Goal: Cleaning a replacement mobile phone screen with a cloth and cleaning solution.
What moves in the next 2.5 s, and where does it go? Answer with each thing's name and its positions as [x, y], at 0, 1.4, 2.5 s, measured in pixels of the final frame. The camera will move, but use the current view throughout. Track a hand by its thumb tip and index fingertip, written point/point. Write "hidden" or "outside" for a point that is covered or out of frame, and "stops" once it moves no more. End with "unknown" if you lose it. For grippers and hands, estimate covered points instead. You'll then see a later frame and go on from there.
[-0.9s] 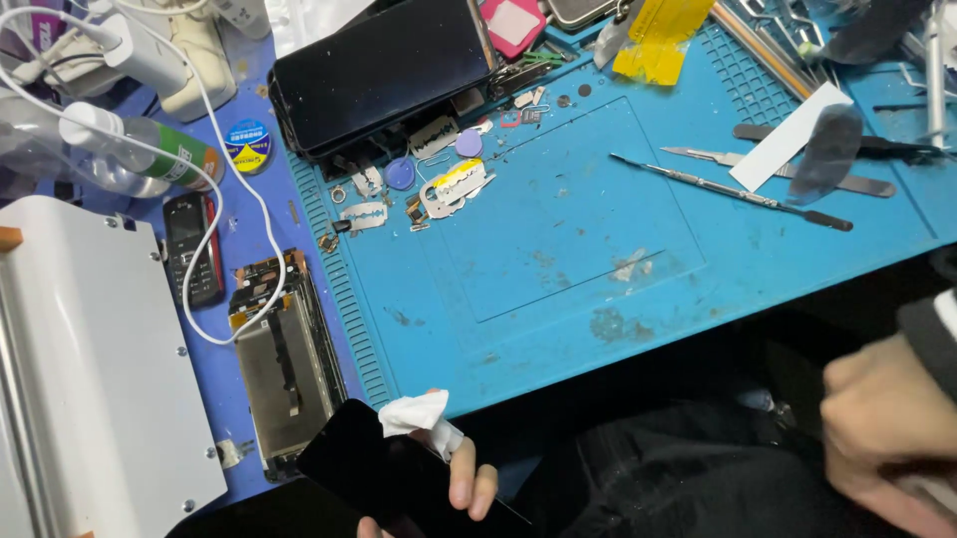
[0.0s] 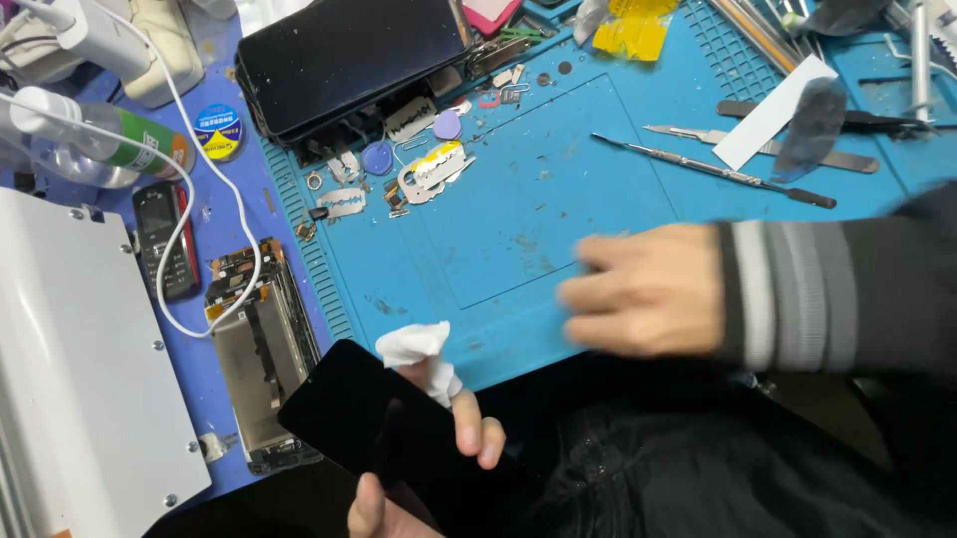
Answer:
black replacement phone screen: [401, 445] [539, 278] [561, 284]
small white cleaning cloth: [420, 356] [331, 285] [326, 284]
left hand: [367, 484]/[394, 356] [383, 352]/[339, 286] [507, 322]/[490, 296]
right hand: [625, 316]/[602, 309] [621, 312]/[537, 236] [858, 406]/[818, 367]

